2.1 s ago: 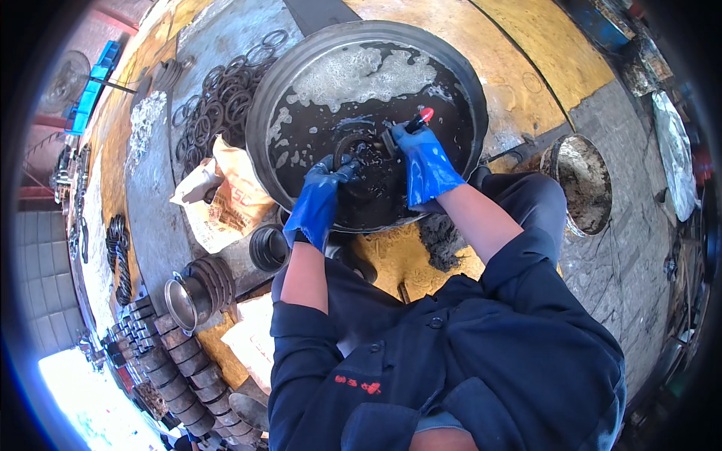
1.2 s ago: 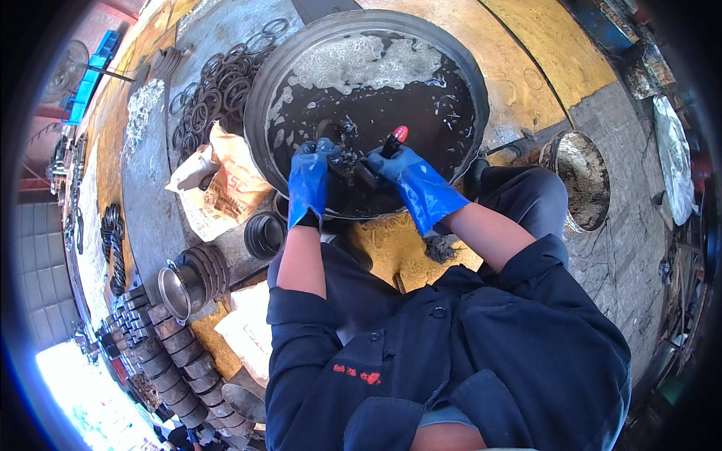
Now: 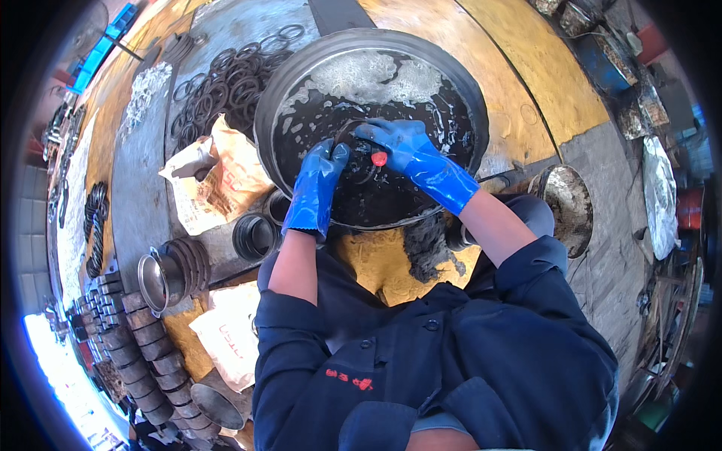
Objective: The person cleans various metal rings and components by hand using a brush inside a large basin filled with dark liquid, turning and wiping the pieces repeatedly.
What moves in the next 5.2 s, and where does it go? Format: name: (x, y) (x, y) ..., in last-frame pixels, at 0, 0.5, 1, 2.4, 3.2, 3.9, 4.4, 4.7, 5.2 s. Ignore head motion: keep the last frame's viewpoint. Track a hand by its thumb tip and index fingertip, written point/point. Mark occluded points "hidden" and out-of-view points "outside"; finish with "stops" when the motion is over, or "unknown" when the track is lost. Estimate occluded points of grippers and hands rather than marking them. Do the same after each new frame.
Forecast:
paintbrush with red-tipped black handle: (373, 143) (388, 161) (408, 154) (411, 149) (416, 153) (410, 113) (440, 122) (451, 144) (434, 174)
dark metal ring: (359, 151) (365, 152) (382, 142) (362, 146) (370, 139) (369, 150) (365, 116) (355, 118) (340, 115)
left hand: (346, 147)/(336, 142) (357, 147)/(349, 145) (371, 143)/(363, 135) (352, 147)/(339, 139) (359, 143)/(357, 143) (362, 153)/(363, 142) (351, 124)/(355, 122) (342, 121)/(348, 119) (333, 128)/(338, 119)
right hand: (376, 142)/(371, 131) (383, 157)/(377, 159) (398, 152)/(391, 150) (404, 152)/(402, 145) (406, 150)/(404, 149) (408, 107)/(404, 104) (440, 112)/(429, 112) (433, 147)/(431, 147) (429, 172)/(430, 164)

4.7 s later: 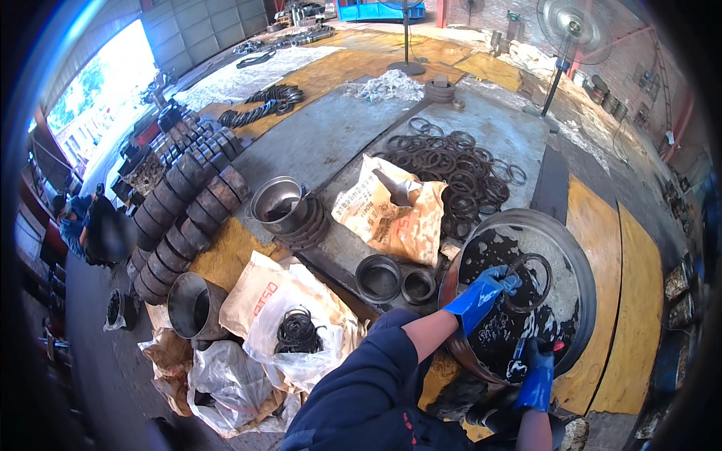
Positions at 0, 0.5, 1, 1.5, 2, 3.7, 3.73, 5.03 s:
paintbrush with red-tipped black handle: (544, 348) (522, 357) (516, 357) (515, 353) (511, 360) (506, 351) (505, 351) (508, 341)
dark metal ring: (526, 283) (524, 274) (520, 284) (511, 176) hidden hidden hidden hidden
left hand: (519, 277)/(521, 279) (514, 277)/(520, 275) (508, 282)/(511, 282) (491, 197)/(497, 203) (500, 299)/(495, 281) (482, 317)/(485, 310) (486, 317)/(490, 310) (485, 320)/(484, 314)
right hand: (533, 341)/(531, 340) (521, 354)/(525, 349) (514, 353)/(520, 347) (514, 348)/(519, 343) (512, 357)/(519, 351) (506, 354)/(514, 349) (506, 354)/(514, 350) (508, 347)/(513, 345)

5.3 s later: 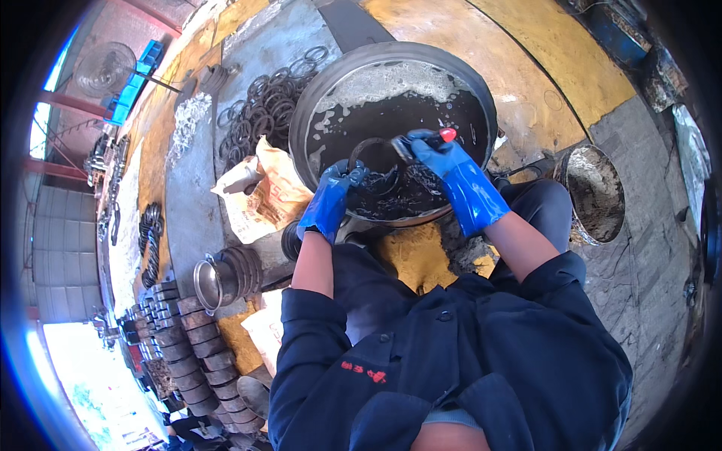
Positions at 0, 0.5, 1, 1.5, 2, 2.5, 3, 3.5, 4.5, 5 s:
paintbrush with red-tipped black handle: (417, 143) (410, 132) (374, 149) (414, 136) (391, 164) (399, 147) (389, 122) (385, 144) (435, 132) (410, 159)
dark metal ring: (376, 167) (371, 165) (366, 174) (375, 166) (369, 169) (355, 158) (369, 155) (372, 155) (405, 173) (378, 161)
left hand: (362, 173)/(365, 167) (365, 169)/(368, 164) (367, 170)/(371, 165) (370, 172)/(371, 168) (359, 159)/(366, 160) (343, 161)/(351, 162) (359, 156)/(361, 156) (363, 158)/(359, 155) (388, 180)/(389, 170) (382, 164)/(383, 169)
right hand: (410, 146)/(405, 144) (403, 126)/(401, 129) (366, 156)/(360, 147) (407, 136)/(400, 139) (393, 165)/(380, 169) (394, 150)/(393, 144) (392, 123)/(385, 123) (387, 147)/(380, 135) (424, 132)/(422, 129) (401, 160)/(400, 163)

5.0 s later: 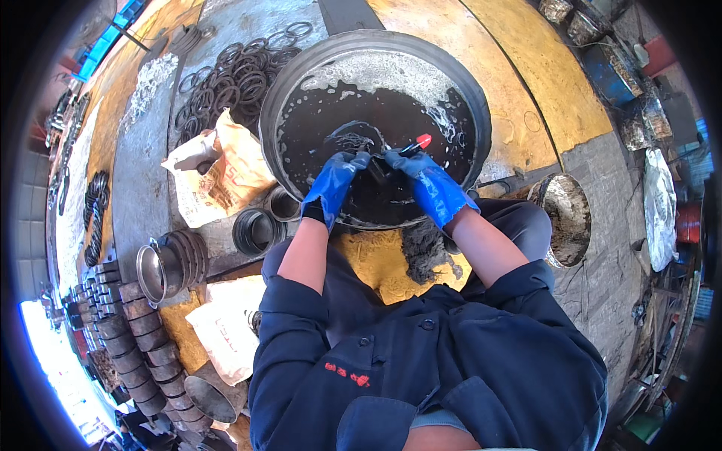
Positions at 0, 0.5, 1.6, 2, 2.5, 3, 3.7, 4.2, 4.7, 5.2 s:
paintbrush with red-tipped black handle: (396, 157) (381, 155) (380, 122) (407, 146) (395, 126) (408, 155) (394, 154) (374, 131) (368, 127) (385, 170)
dark metal ring: (359, 152) (367, 162) (356, 144) (356, 147) (352, 141) (352, 131) (378, 162) (361, 153) (350, 153) (343, 148)
left hand: (364, 157)/(362, 162) (359, 157)/(367, 146) (346, 157)/(349, 146) (350, 149)/(351, 141) (343, 147)/(344, 138) (335, 139)/(336, 129) (369, 164)/(369, 154) (346, 142)/(348, 136) (336, 136)/(338, 132) (334, 135)/(335, 132)
right hand: (387, 156)/(384, 159) (372, 156)/(369, 144) (374, 118)/(370, 120) (399, 141)/(399, 142) (386, 129)/(386, 123) (396, 148)/(394, 151) (394, 162)/(392, 152) (380, 135)/(375, 124) (370, 133)/(364, 121) (383, 164)/(381, 164)

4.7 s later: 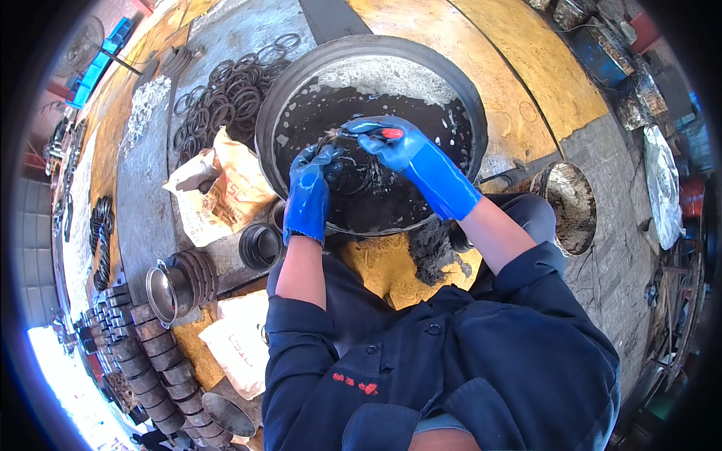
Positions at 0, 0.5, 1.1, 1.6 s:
paintbrush with red-tipped black handle: (360, 134) (382, 176) (382, 149) (371, 169)
dark metal ring: (345, 162) (337, 157) (350, 158) (360, 158)
left hand: (329, 146)/(331, 142) (327, 145)/(327, 142) (345, 149)/(345, 142) (351, 150)/(353, 142)
right hand: (362, 140)/(355, 129) (379, 170)/(377, 170) (376, 156)/(378, 146) (364, 175)/(367, 171)

